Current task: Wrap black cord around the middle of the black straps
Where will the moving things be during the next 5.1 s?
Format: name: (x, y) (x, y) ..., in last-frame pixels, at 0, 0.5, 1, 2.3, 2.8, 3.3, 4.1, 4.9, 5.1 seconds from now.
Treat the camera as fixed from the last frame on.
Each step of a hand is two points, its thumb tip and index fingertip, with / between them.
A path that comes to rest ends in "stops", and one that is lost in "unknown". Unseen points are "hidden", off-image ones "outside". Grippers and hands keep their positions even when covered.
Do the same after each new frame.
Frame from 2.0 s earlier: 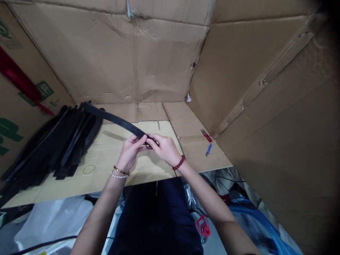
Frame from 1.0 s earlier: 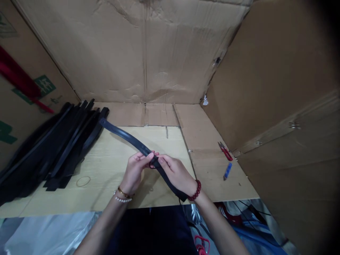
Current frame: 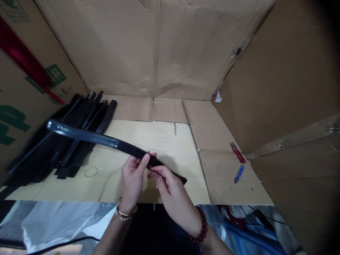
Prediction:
long black strap bundle: (149, 159) (149, 162) (153, 166) (147, 169) (146, 166) (148, 160) (150, 158) stops
left hand: (151, 154)/(149, 153) (149, 157)/(150, 157) (154, 163)/(153, 163) (141, 167)/(141, 167) (141, 162)/(132, 157) (145, 155)/(134, 153) (148, 161)/(151, 157) (147, 160)/(151, 165) (149, 163)/(151, 163)
right hand: (157, 175)/(150, 171) (153, 174)/(149, 177) (153, 183)/(148, 185) (154, 177)/(151, 168) (152, 172)/(153, 167) (155, 167)/(157, 167) (156, 165)/(156, 165) (157, 166)/(158, 166) (158, 166)/(159, 166)

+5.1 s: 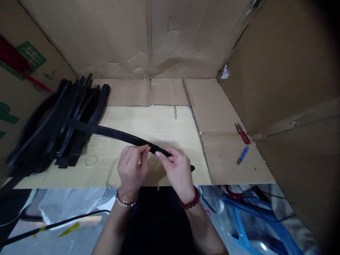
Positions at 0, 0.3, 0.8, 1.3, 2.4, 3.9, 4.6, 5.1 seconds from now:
long black strap bundle: (150, 147) (150, 147) (150, 148) (151, 144) (150, 150) (157, 161) (156, 171) (153, 171)
thin black cord: (151, 150) (152, 152) (154, 154) (153, 154) (155, 165) (162, 159) (161, 162) (159, 163)
left hand: (147, 150)/(149, 150) (154, 155)/(141, 144) (149, 146)/(146, 142) (152, 140)/(148, 137) (149, 146)/(149, 145) (158, 156)/(157, 152) (154, 164)/(153, 162) (149, 165)/(149, 163)
right hand: (157, 152)/(158, 152) (157, 153)/(158, 155) (157, 157)/(165, 145) (152, 164)/(150, 160) (159, 175)/(156, 170) (167, 158)/(170, 158) (160, 157)/(164, 160) (159, 159)/(160, 163)

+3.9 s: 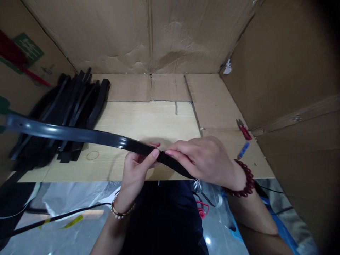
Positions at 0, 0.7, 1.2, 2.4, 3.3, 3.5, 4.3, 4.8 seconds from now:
long black strap bundle: (158, 154) (157, 164) (154, 164) (152, 148) (157, 161) (160, 156) (150, 147) (148, 148)
thin black cord: (163, 152) (162, 156) (160, 157) (155, 149) hidden hidden (161, 166) (170, 157)
left hand: (159, 150)/(158, 146) (155, 157)/(154, 155) (151, 159)/(151, 157) (149, 143)/(146, 145) (155, 152)/(156, 155) (156, 148)/(157, 149) (144, 142)/(142, 141) (143, 143)/(138, 142)
right hand: (168, 151)/(171, 152) (161, 150)/(165, 154) (160, 153)/(161, 157) (157, 153)/(150, 151) unknown

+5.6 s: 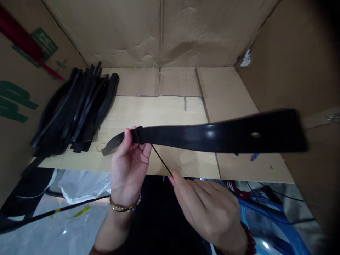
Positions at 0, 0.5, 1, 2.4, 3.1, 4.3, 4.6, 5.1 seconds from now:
long black strap bundle: (139, 135) (138, 128) (158, 155) hidden (167, 170) (158, 147) (156, 145) (168, 151)
thin black cord: (161, 160) (176, 141) (183, 145) (185, 160) (194, 163) (183, 142) (222, 153) (193, 134)
left hand: (128, 128)/(129, 129) (130, 117)/(134, 126) (154, 150)/(149, 144) unknown
right hand: (175, 176)/(174, 169) (185, 150)/(181, 147) (199, 143)/(189, 141) (184, 184)/(179, 192) (185, 178)/(180, 176) (205, 139)/(200, 136) (236, 148)/(221, 145) (214, 121)/(193, 127)

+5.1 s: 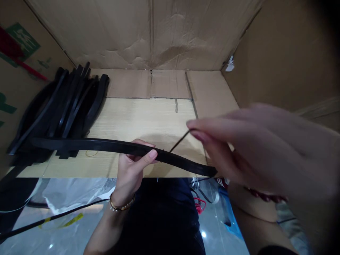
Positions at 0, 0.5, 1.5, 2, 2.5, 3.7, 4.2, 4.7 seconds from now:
long black strap bundle: (160, 155) (159, 163) (161, 176) (161, 174) (156, 184) (141, 139) (146, 142) (158, 160)
thin black cord: (180, 140) (179, 130) (166, 146) (167, 144) (173, 149) (145, 161) (153, 165) (170, 162)
left hand: (157, 151)/(151, 147) (158, 160)/(152, 156) (157, 175)/(151, 166) (159, 172)/(156, 166) (152, 188)/(150, 180) (137, 137)/(128, 134) (142, 139)/(136, 135) (155, 159)/(147, 153)
right hand: (198, 129)/(181, 133) (189, 100)/(185, 107) (166, 122)/(166, 125) (169, 115)/(173, 116) (183, 119)/(193, 117) (146, 179)/(149, 173) (161, 193)/(163, 188) (194, 161)/(188, 160)

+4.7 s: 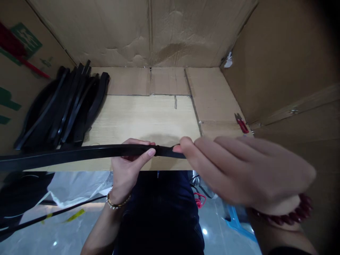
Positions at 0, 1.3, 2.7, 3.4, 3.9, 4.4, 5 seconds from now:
long black strap bundle: (157, 150) (145, 144) (161, 167) (155, 164) (154, 168) (152, 164) (156, 164)
thin black cord: (167, 148) (160, 165) (168, 147) (158, 154) (158, 168) (159, 158) (160, 161)
left hand: (154, 149)/(147, 144) (142, 143)/(135, 138) (161, 168)/(152, 160) (152, 166)/(141, 158) (150, 173)/(138, 165) (145, 167)/(136, 161) (154, 170)/(140, 161)
right hand: (188, 145)/(184, 147) (185, 178)/(191, 189) (175, 112)/(189, 126) (159, 144)/(159, 150) (156, 166)/(159, 174) (161, 157)/(161, 161) (161, 158)/(161, 161)

